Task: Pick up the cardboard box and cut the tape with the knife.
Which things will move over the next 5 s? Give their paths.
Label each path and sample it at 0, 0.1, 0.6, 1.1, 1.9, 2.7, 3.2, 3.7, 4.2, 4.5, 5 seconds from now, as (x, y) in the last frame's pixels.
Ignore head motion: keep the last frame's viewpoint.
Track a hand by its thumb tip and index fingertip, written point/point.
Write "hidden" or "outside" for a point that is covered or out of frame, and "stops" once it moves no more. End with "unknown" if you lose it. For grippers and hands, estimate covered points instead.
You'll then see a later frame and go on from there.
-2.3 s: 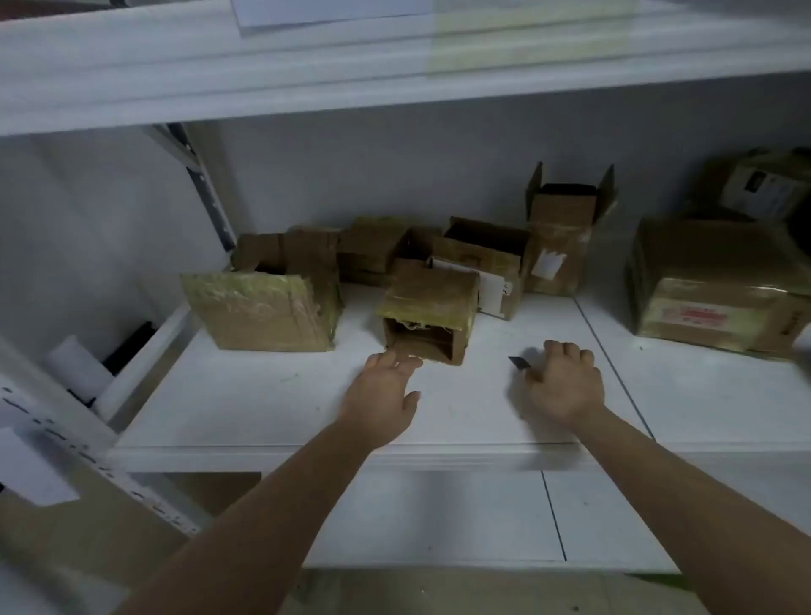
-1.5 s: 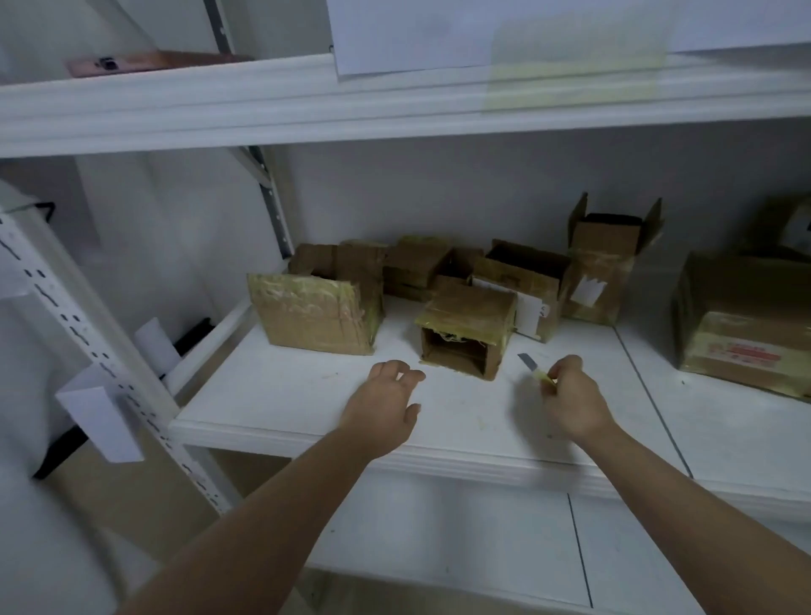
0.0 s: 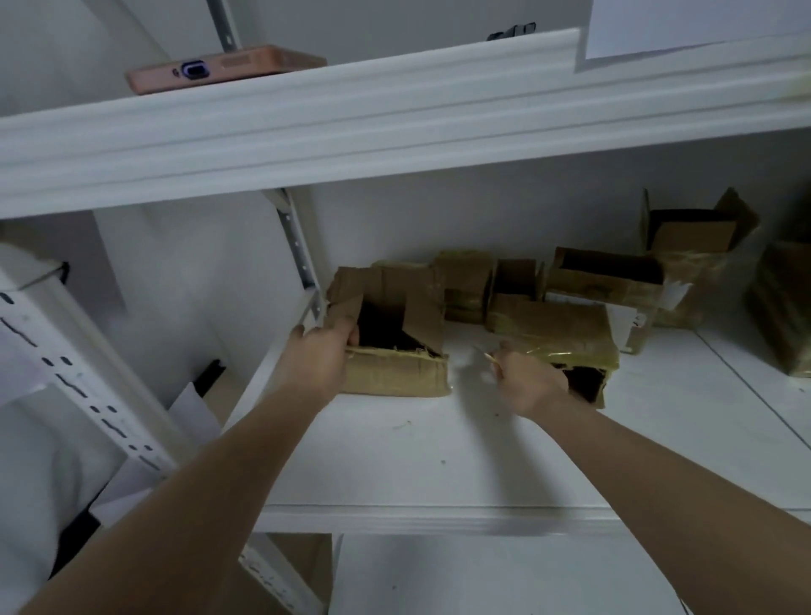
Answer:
yellow utility knife: (493, 360) (508, 361) (656, 333) (648, 360) (601, 372) (606, 462) (604, 472) (655, 479) (598, 492) (619, 517) (650, 403)
larger taped cardboard box: (388, 336) (409, 344) (544, 383) (579, 433) (532, 423) (530, 417) (542, 427) (531, 413) (527, 414) (529, 412) (534, 425)
left hand: (328, 353)/(347, 344) (364, 347)/(367, 343) (499, 318)/(484, 282) (648, 447)/(602, 357) (560, 384)/(535, 341) (577, 381)/(542, 339) (591, 424)/(560, 364) (573, 394)/(551, 349) (566, 394)/(539, 350) (570, 403)/(542, 352) (504, 418)/(486, 366)
right hand: (504, 368)/(497, 366) (520, 372)/(513, 373) (651, 333)/(638, 346) (638, 368)/(632, 381) (600, 379)/(597, 395) (607, 474)/(622, 486) (604, 483)/(608, 502) (664, 492)/(657, 495) (617, 512)/(592, 478) (646, 535)/(622, 511) (661, 403)/(662, 414)

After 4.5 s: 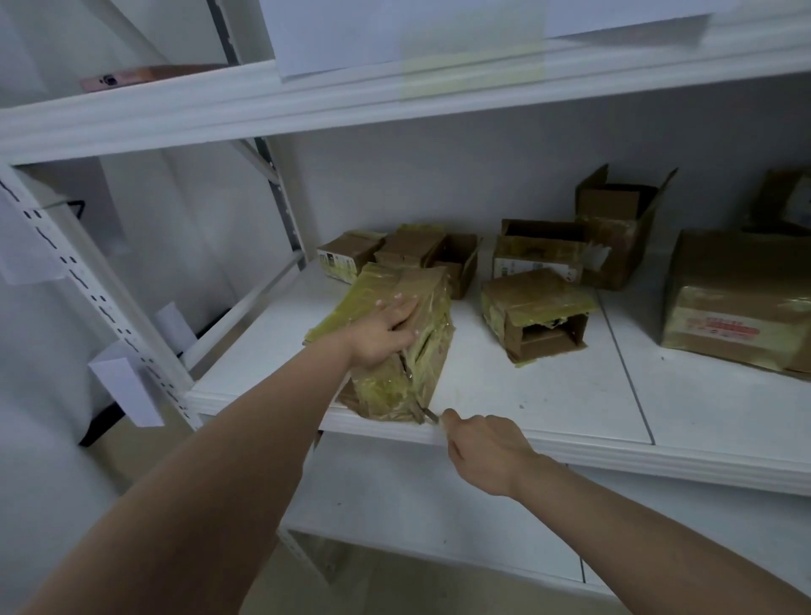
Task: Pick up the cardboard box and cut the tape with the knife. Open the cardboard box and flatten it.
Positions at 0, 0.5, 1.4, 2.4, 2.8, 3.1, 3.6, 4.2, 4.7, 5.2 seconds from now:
yellow utility knife: (440, 421) (492, 345) (462, 312) (476, 321) (455, 349) (457, 355) (470, 370) (489, 341) (469, 318) (453, 412)
larger taped cardboard box: (389, 339) (389, 348) (390, 345) (398, 342) (401, 356) (400, 357) (407, 358) (412, 370) (402, 372) (411, 366)
left hand: (416, 333)/(414, 297) (361, 337)/(362, 301) (369, 339)/(365, 295) (351, 364)/(351, 325) (384, 375)/(376, 333) (385, 396)/(392, 348) (371, 435)/(380, 368) (394, 381)/(389, 337) (378, 377)/(359, 334) (334, 340)/(341, 304)
right hand: (452, 433)/(448, 420) (497, 343)/(503, 355) (477, 318)/(468, 315) (468, 326)/(482, 322) (439, 367)/(440, 299) (428, 377)/(445, 300) (467, 389)/(473, 323) (460, 357)/(476, 334) (456, 319)/(465, 291) (424, 427)/(455, 440)

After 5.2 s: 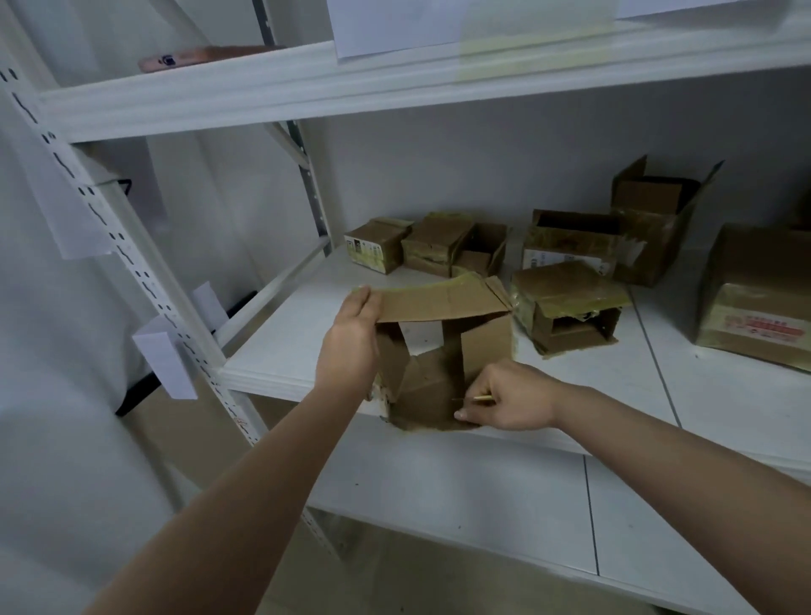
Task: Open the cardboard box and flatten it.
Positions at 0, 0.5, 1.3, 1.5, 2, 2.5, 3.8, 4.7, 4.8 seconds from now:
yellow utility knife: (483, 398) (486, 378) (492, 319) (507, 316) (491, 336) (511, 322) (437, 333) (427, 381) (427, 378)
larger taped cardboard box: (442, 351) (448, 307) (442, 321) (443, 328) (424, 340) (434, 325) (373, 364) (367, 376) (366, 371)
left hand: (367, 323)/(373, 288) (379, 286)/(386, 253) (388, 318)/(394, 302) (374, 313)/(379, 289) (405, 338)/(330, 304) (390, 327)/(346, 280) (397, 365)/(359, 333) (388, 379)/(365, 344) (380, 370)/(356, 340)
right hand: (453, 411)/(483, 426) (469, 384)/(471, 394) (474, 323)/(524, 276) (497, 321)/(510, 274) (476, 338)/(463, 300) (496, 325)/(487, 286) (413, 329)/(426, 358) (438, 383)/(420, 351) (434, 377)/(419, 346)

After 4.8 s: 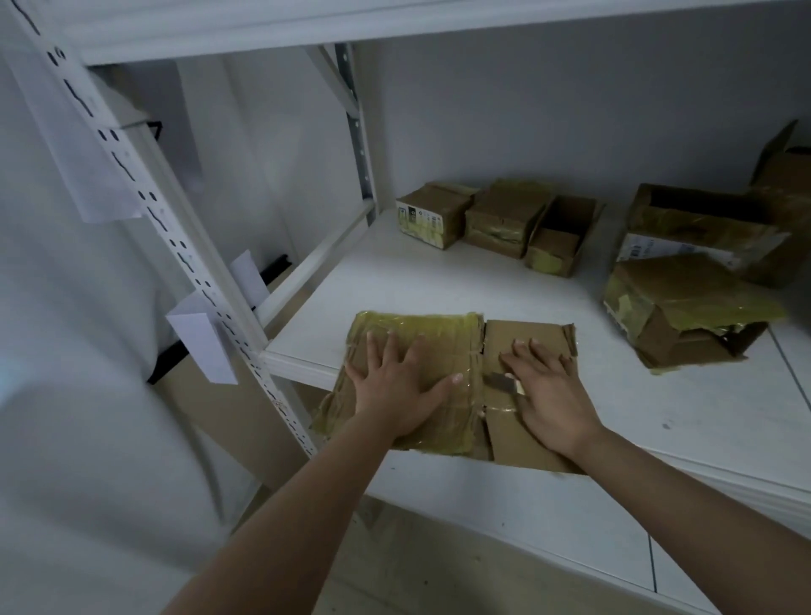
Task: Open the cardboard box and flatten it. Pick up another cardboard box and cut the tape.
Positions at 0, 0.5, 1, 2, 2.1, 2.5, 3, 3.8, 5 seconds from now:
yellow utility knife: (509, 385) (498, 377) (513, 388) (532, 296) (524, 273) (472, 286) (457, 315) (703, 260) (783, 333)
larger taped cardboard box: (459, 388) (458, 394) (461, 393) (447, 341) (435, 316) (396, 316) (393, 320) (386, 312) (386, 312)
small taped cardboard box: (687, 309) (687, 309) (687, 309) (687, 309) (687, 309) (687, 309) (687, 309) (674, 319) (593, 342)
left hand: (459, 376)/(424, 332) (471, 380)/(460, 334) (440, 382)/(409, 331) (393, 309)/(354, 280) (377, 289)/(342, 261) (344, 295)/(322, 276) (410, 334)/(407, 299) (672, 336)/(626, 275) (688, 348)/(690, 290)
right hand: (519, 387)/(500, 347) (486, 373)/(485, 335) (500, 383)/(500, 342) (532, 303)/(537, 304) (519, 274)/(523, 285) (466, 289)/(469, 282) (445, 312)/(445, 309) (682, 263)/(658, 266) (783, 344)/(786, 340)

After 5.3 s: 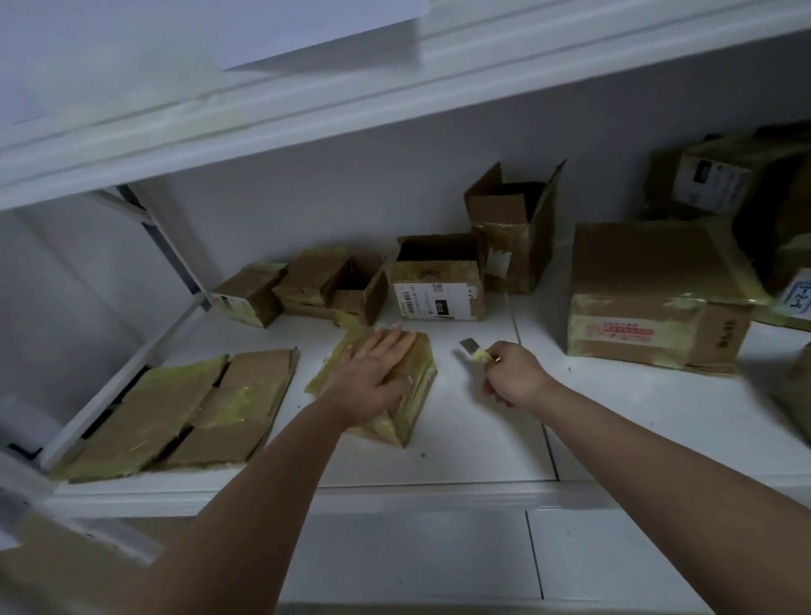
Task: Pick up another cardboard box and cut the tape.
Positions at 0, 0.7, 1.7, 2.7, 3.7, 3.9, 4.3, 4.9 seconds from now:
yellow utility knife: (480, 355) (448, 369) (419, 404) (446, 435) (476, 401) (473, 395) (465, 398) (465, 412)
left hand: (408, 376)/(411, 330) (393, 365)/(411, 329) (402, 360)/(408, 330) (403, 389)/(405, 348) (425, 370)/(411, 338) (424, 362)/(409, 335) (423, 374)/(408, 341) (425, 383)/(408, 346)
right hand: (491, 362)/(481, 368) (459, 375)/(458, 392) (419, 417)/(419, 431) (452, 442)/(446, 456) (476, 408)/(482, 402) (471, 402)/(477, 397) (466, 408)/(470, 400) (477, 432)/(473, 414)

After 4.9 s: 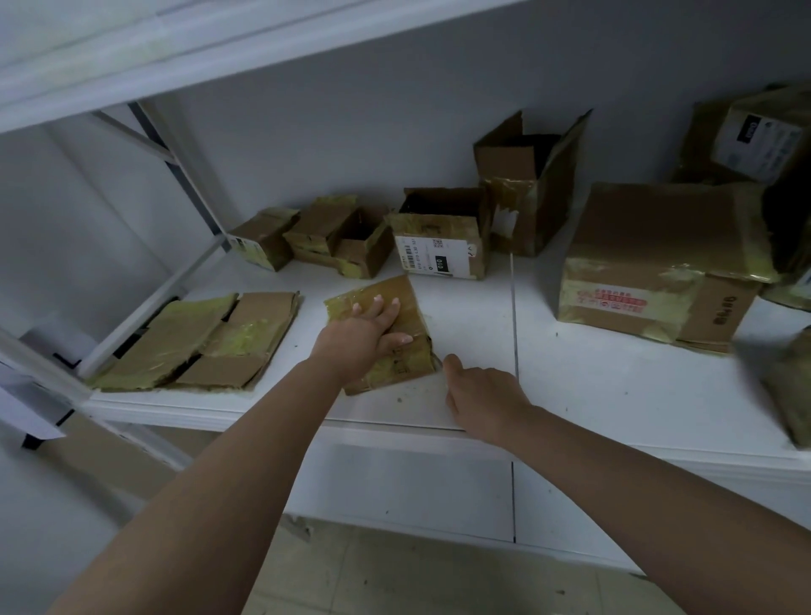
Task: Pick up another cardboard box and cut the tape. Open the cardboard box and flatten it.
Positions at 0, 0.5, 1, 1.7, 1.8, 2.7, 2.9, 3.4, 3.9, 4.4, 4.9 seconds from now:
yellow utility knife: (442, 365) (460, 373) (441, 358) (431, 358) (431, 362) (450, 344) (452, 364) (393, 405) (403, 427) (402, 370) (418, 339)
small taped cardboard box: (383, 334) (372, 330) (364, 331) (364, 332) (363, 332) (376, 338) (375, 338) (375, 338) (377, 350) (372, 348) (369, 348)
left hand: (406, 334)/(397, 298) (413, 334)/(396, 307) (379, 346)/(386, 306) (377, 345)/(386, 307) (376, 345)/(385, 306) (394, 350)/(381, 293) (365, 357)/(360, 306) (357, 354)/(361, 324) (361, 357)/(361, 321) (364, 389)/(360, 325) (360, 356)/(353, 317)
right hand: (450, 384)/(451, 368) (464, 382)/(469, 377) (446, 361)/(449, 361) (435, 364)/(438, 357) (437, 370)/(439, 361) (456, 344)/(453, 351) (445, 362)/(443, 353) (412, 397)/(381, 368) (420, 416)/(388, 400) (399, 378)/(396, 335) (385, 344)/(389, 326)

